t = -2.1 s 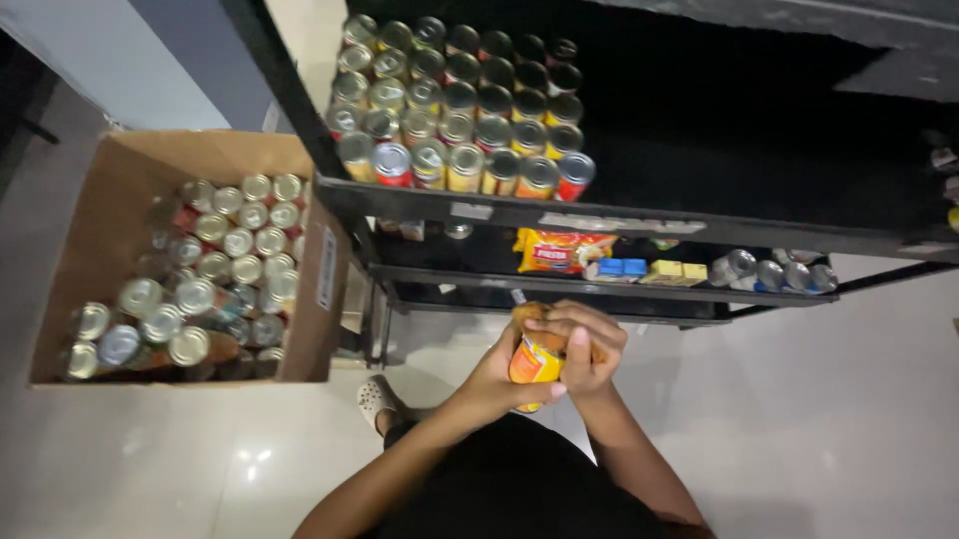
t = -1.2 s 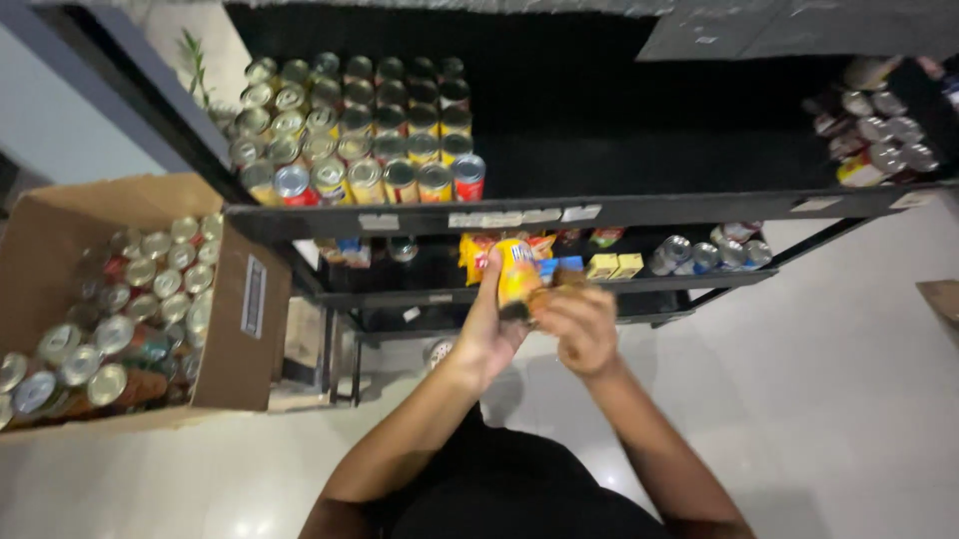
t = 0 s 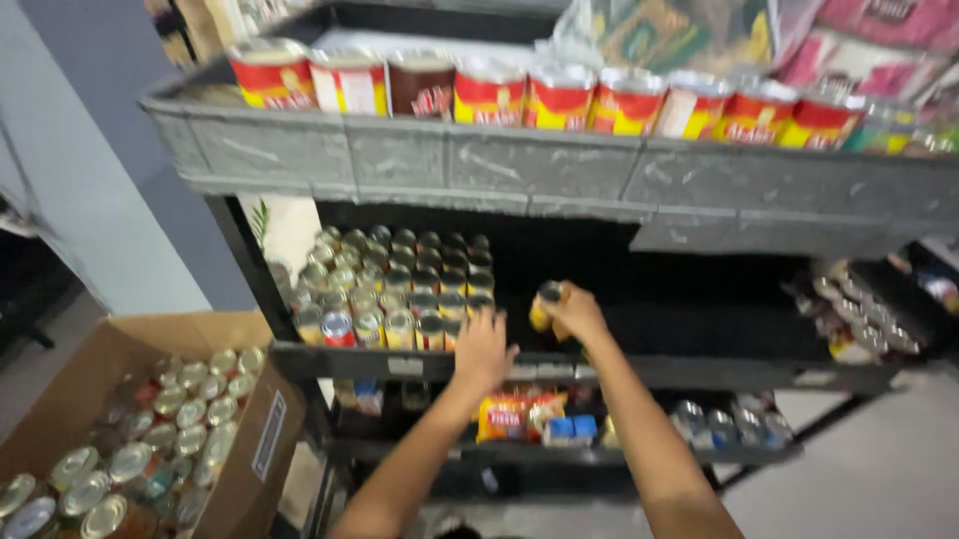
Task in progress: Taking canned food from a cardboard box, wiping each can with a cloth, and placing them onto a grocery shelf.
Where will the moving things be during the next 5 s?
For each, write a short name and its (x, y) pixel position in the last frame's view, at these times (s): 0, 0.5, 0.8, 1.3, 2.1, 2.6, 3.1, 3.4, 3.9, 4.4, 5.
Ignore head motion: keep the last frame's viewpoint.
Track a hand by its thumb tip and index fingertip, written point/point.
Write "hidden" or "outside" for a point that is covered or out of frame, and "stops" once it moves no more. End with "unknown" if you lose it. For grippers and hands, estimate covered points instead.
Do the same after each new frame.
orange-brown cloth: (562, 325) (551, 312) (544, 303) (552, 437) outside outside outside (229, 487) (102, 470) (8, 481) outside
yellow-labelled can: (545, 304) (518, 272) (512, 286) stops
yellow and red can: (76, 469) (76, 469) (76, 469) (76, 469) (76, 469) (76, 469) (76, 469) (76, 469) (68, 496) outside outside
left hand: (517, 349)/(501, 311) (523, 330)/(513, 291) (533, 340)/(519, 303) (544, 445)/(541, 415) outside outside outside (26, 507)/(27, 460) (48, 518)/(86, 472) (94, 521)/(135, 513) outside
right hand: (538, 303)/(552, 293) (512, 282)/(524, 290) (545, 289)/(551, 287) (582, 423)/(571, 417) outside outside outside (237, 478)/(261, 457) (112, 455)/(138, 433) (24, 462)/(32, 472) outside

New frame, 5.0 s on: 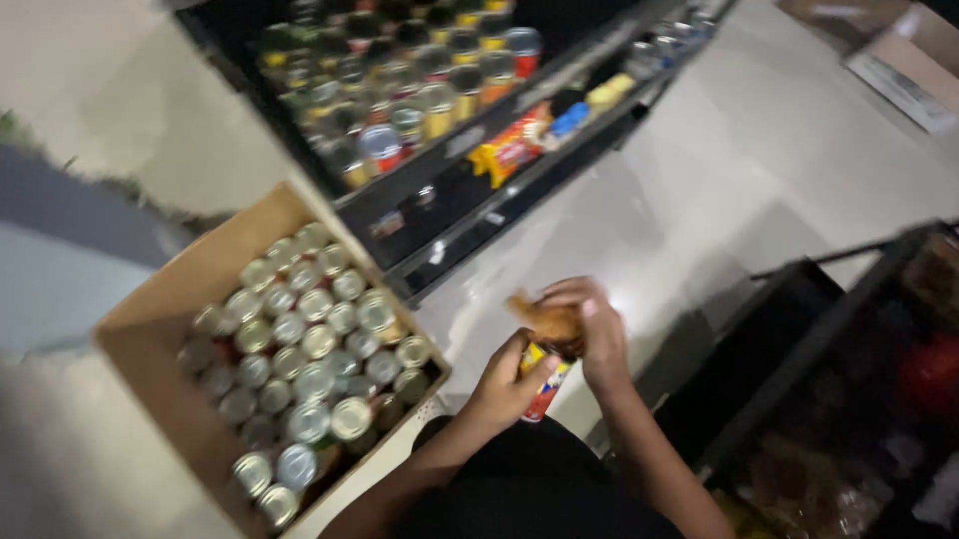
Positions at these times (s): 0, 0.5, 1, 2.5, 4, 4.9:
orange-brown cloth: (550, 322) (751, 357) (762, 282) outside outside outside
yellow and red can: (541, 380) (731, 378) (787, 252) outside outside outside
left hand: (553, 358)/(547, 336) (731, 378)/(720, 331) (727, 226)/(764, 261) (920, 88)/(898, 106) (886, 9)/(903, 25) (907, 14)/(873, 15)
right hand: (585, 292)/(554, 307) (791, 348)/(774, 368) (772, 298)/(776, 276) outside outside/(956, 45) outside

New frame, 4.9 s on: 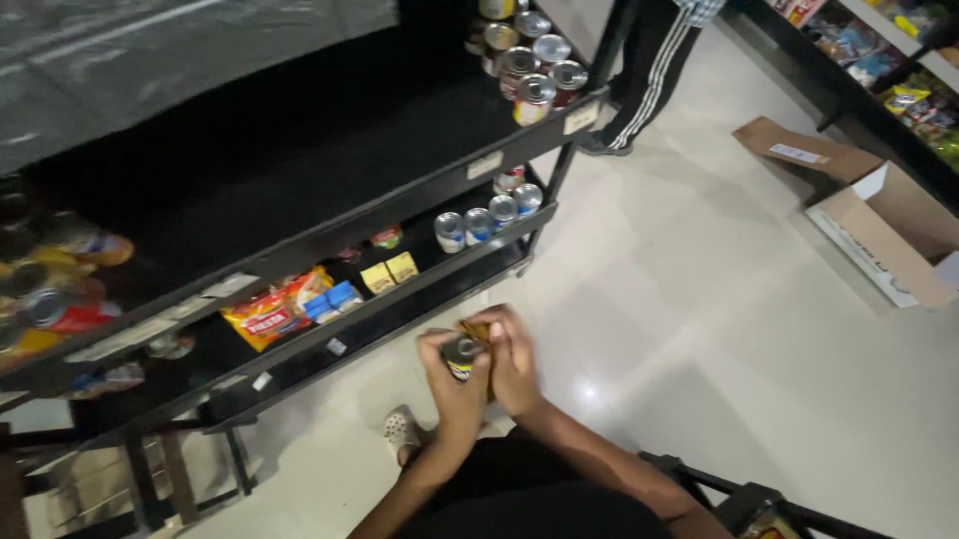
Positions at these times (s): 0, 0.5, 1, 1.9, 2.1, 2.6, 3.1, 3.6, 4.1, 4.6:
orange-brown cloth: (478, 331) (293, 333) (90, 335) hidden hidden (38, 346) (41, 509) outside outside outside
yellow and red can: (463, 359) (211, 342) outside (5, 249) stops
left hand: (485, 351)/(454, 340) (277, 320)/(257, 310) (16, 320)/(42, 305) (46, 303)/outside (37, 306)/outside (31, 404)/outside outside outside outside outside
right hand: (496, 323)/(474, 329) (298, 327)/(297, 318) (65, 357)/(77, 311) (107, 257)/(131, 235) (84, 261)/(123, 244) (32, 342)/(41, 338) (26, 513)/(18, 489) outside outside outside

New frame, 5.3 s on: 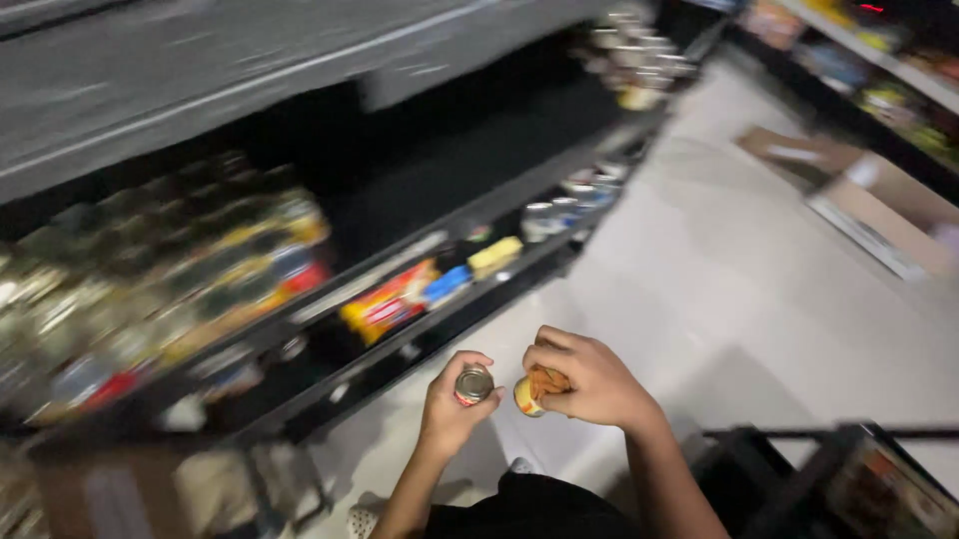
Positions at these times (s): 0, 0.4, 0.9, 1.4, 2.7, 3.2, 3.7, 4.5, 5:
orange-brown cloth: (548, 383) (716, 344) (764, 262) (820, 238) (881, 288) (873, 291) (832, 265) (741, 293) (762, 293)
yellow-orange can with red logo: (530, 395) (705, 347) hidden hidden hidden hidden (812, 289) (740, 308) (694, 320)
orange-brown labelled can: (474, 389) (650, 347) hidden hidden hidden hidden hidden hidden hidden
left hand: (503, 393)/(489, 367) (655, 371)/(662, 330) (739, 319)/(751, 266) (773, 277)/(801, 236) (829, 347)/(828, 322) (841, 330)/(818, 314) (845, 296)/(831, 252) (733, 327)/(704, 292) (731, 334)/(716, 315)
right hand: (541, 403)/(535, 372) (708, 352)/(714, 328) (758, 266)/(766, 246) (812, 238)/(820, 224) (876, 290)/(880, 298) (878, 299)/(872, 310) (840, 254)/(809, 248) (737, 291)/(737, 294) (799, 293)/(760, 272)

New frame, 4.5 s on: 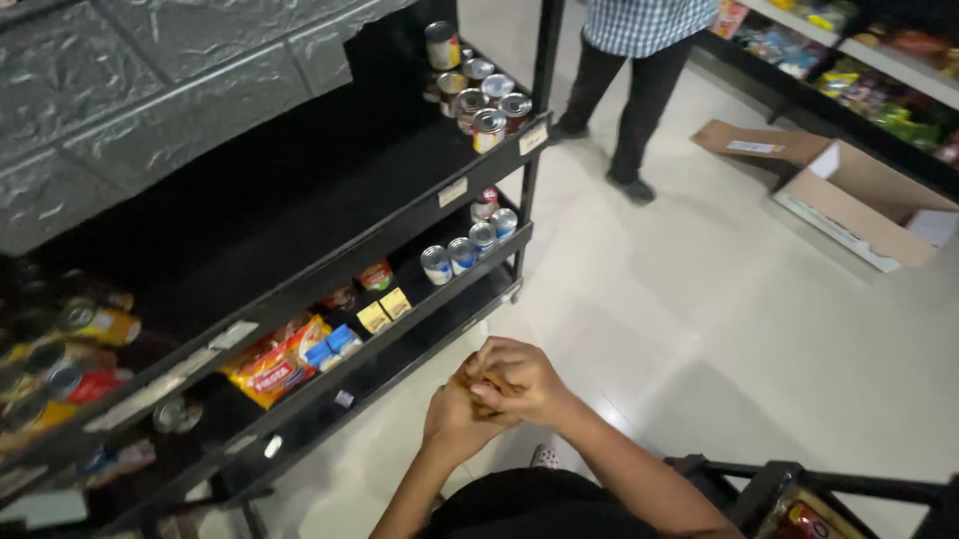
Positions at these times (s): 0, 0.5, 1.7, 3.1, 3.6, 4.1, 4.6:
orange-brown cloth: (484, 389) (474, 400) (566, 487) (529, 434) (347, 380) (185, 414) (111, 395)
yellow-orange can with red logo: (515, 395) (464, 411) (553, 449) (501, 407) (374, 438) (178, 480) (70, 380)
orange-brown labelled can: hidden hidden (501, 478) (461, 449) (339, 441) (153, 512) hidden
left hand: (518, 414)/(497, 371) (492, 431)/(493, 403) (529, 470)/(548, 425) (490, 424)/(495, 387) (372, 450)/(371, 413) (194, 498)/(153, 480) (67, 491)/outside
right hand: (475, 389)/(485, 389) (501, 404)/(488, 370) (540, 492)/(581, 468) (487, 433)/(525, 416) (364, 376)/(363, 359) (173, 387)/(188, 392) (66, 406)/(69, 355)

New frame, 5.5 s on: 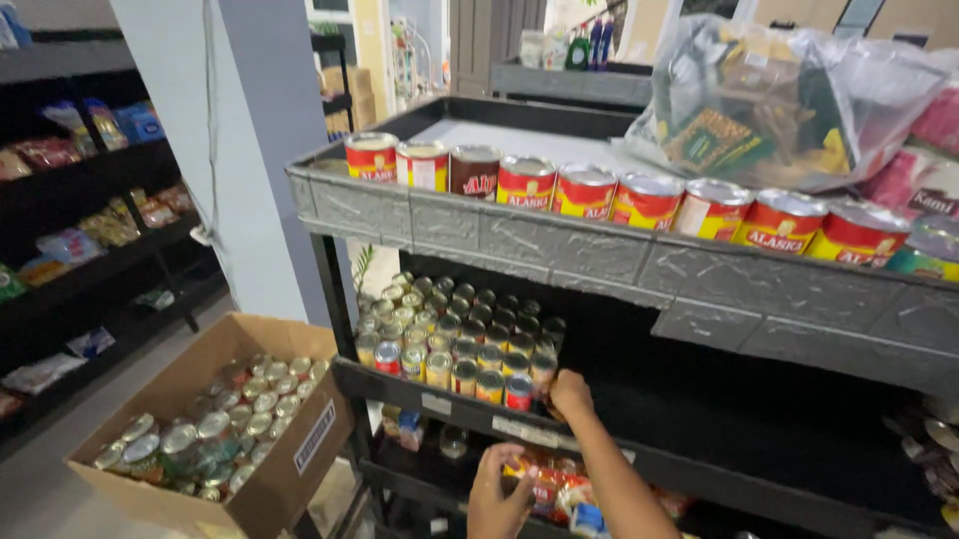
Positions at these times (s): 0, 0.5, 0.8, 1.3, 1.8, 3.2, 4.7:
orange-brown cloth: (553, 407) (541, 519) outside outside outside (589, 510) (562, 426)
orange-brown labelled can: hidden outside outside outside outside outside (556, 389)
left hand: (532, 470)/(517, 453) (502, 487)/(496, 467) (516, 520)/(514, 488) (458, 534)/(451, 514) outside outside/(536, 524) (533, 393)/(525, 372)
right hand: (546, 383)/(556, 386) (525, 511)/(518, 500) (565, 524)/outside (516, 527)/(506, 532) outside (596, 497)/(577, 501) (543, 407)/(563, 388)

